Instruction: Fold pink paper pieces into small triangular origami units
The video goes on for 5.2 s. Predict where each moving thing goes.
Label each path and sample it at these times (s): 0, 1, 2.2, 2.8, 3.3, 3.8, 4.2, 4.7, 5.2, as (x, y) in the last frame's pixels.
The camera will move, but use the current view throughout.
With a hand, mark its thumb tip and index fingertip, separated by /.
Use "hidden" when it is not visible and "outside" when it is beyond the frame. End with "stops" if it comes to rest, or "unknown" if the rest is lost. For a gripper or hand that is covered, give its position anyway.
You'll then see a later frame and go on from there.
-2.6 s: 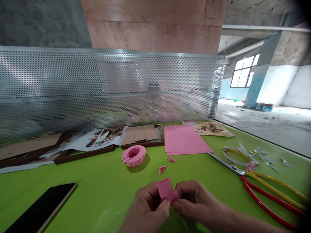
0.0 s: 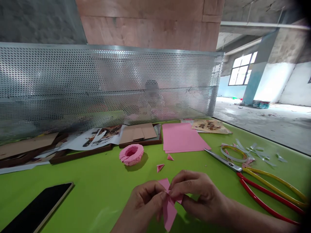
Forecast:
small folded pink paper piece: (170, 205) (176, 201) (166, 182) (167, 187) (169, 187) (170, 194) (169, 194) (168, 192) (167, 182)
left hand: (171, 191)/(172, 201) (173, 190)/(173, 212) (164, 181)/(166, 189) (169, 185)/(166, 208) (174, 190)/(172, 213) (172, 185)/(179, 206) (164, 183)/(168, 205) (171, 188)/(174, 207) (168, 189)/(177, 203)
right hand: (181, 199)/(166, 201) (176, 194)/(176, 201) (164, 195)/(164, 197) (169, 187)/(176, 194) (171, 190)/(178, 194) (172, 195)/(178, 199) (173, 193)/(180, 199) (172, 196)/(174, 199) (180, 186)/(174, 185)

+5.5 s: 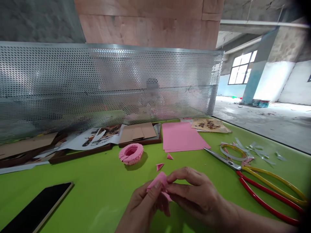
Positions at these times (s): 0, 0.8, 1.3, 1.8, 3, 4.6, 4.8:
left hand: (164, 180)/(172, 193) (162, 184)/(166, 196) (169, 186)/(170, 210) (172, 190)/(171, 215) (167, 187)/(170, 200) (163, 179)/(170, 194) (163, 180)/(169, 197)
right hand: (176, 198)/(162, 191) (178, 197)/(170, 198) (176, 195)/(172, 199) (172, 192)/(171, 182) (169, 187)/(168, 187) (176, 199)/(167, 196) (176, 198)/(167, 191)

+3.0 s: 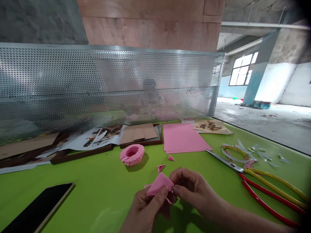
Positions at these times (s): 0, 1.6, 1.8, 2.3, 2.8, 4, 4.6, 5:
left hand: (169, 189)/(172, 202) (165, 181)/(171, 196) (164, 182)/(171, 199) (168, 186)/(171, 207) (167, 187)/(171, 206) (177, 191)/(178, 198) (171, 187)/(173, 198) (171, 188)/(175, 193)
right hand: (171, 189)/(170, 189) (178, 201)/(169, 198) (178, 200)/(169, 193) (179, 200)/(176, 200) (179, 200)/(176, 202) (169, 191)/(173, 181) (170, 191)/(169, 191) (170, 191)/(172, 197)

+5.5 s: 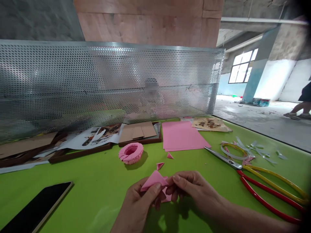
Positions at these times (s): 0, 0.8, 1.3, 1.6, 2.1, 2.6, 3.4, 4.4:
small folded pink paper piece: (155, 181) (161, 181) (160, 182) (161, 182) (163, 192) (163, 182) (164, 191) (160, 200)
left hand: (165, 182)/(164, 185) (170, 185)/(170, 189) (170, 185)/(168, 198) (171, 189)/(172, 187) (176, 199)/(176, 207) (170, 182)/(173, 192) (174, 185)/(176, 195) (172, 194)/(176, 207)
right hand: (170, 177)/(166, 195) (169, 184)/(175, 195) (169, 182)/(171, 195) (164, 189)/(172, 198) (167, 192)/(169, 192) (166, 193)/(167, 194) (168, 193)/(172, 189) (173, 192)/(172, 199)

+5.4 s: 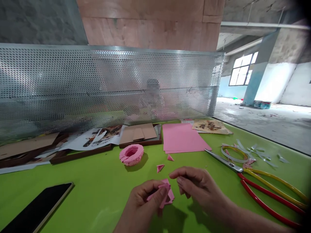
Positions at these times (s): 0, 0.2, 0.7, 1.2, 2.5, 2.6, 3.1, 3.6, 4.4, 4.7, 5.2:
small folded pink paper piece: (161, 193) (163, 195) (164, 200) (164, 200) (166, 193) (166, 194) (166, 196) (164, 196) (159, 198) (159, 198) (160, 194)
left hand: (169, 185)/(174, 195) (172, 187)/(173, 205) (178, 196)/(173, 213) (180, 199)/(176, 211) (173, 189)/(181, 201) (173, 188)/(180, 200) (175, 194)/(176, 209) (174, 192)/(175, 210) (179, 197)/(172, 211) (177, 193)/(173, 211) (175, 197)/(173, 205)
right hand: (176, 179)/(169, 184) (172, 186)/(174, 191) (175, 196)/(179, 202) (176, 196)/(181, 201) (174, 186)/(176, 193) (174, 187)/(177, 194) (173, 191)/(169, 193) (176, 193)/(172, 200) (175, 200)/(170, 201) (176, 200)/(170, 201) (175, 197)/(169, 196)

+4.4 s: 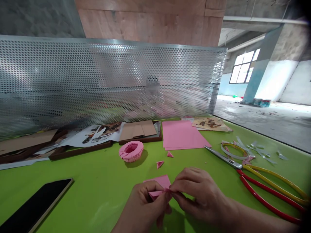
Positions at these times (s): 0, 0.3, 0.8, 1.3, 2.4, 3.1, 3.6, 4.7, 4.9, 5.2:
small folded pink paper piece: (159, 194) (159, 194) (160, 190) (161, 188) (163, 188) (162, 188) (161, 190) (163, 191) (164, 192) (165, 193)
left hand: (179, 192)/(172, 206) (177, 189)/(173, 206) (175, 193)/(173, 201) (169, 182)/(172, 194) (173, 182)/(174, 193) (174, 185)/(178, 194) (172, 188)/(174, 201) (171, 184)/(169, 204) (170, 183)/(169, 202) (170, 187)/(170, 206)
right hand: (175, 196)/(170, 197) (176, 196)/(170, 197) (175, 193)/(169, 191) (177, 182)/(172, 183) (172, 187)/(171, 187) (173, 182)/(171, 184) (169, 186)/(171, 190) (171, 183)/(173, 192) (169, 187)/(171, 191) (171, 189)/(172, 191)

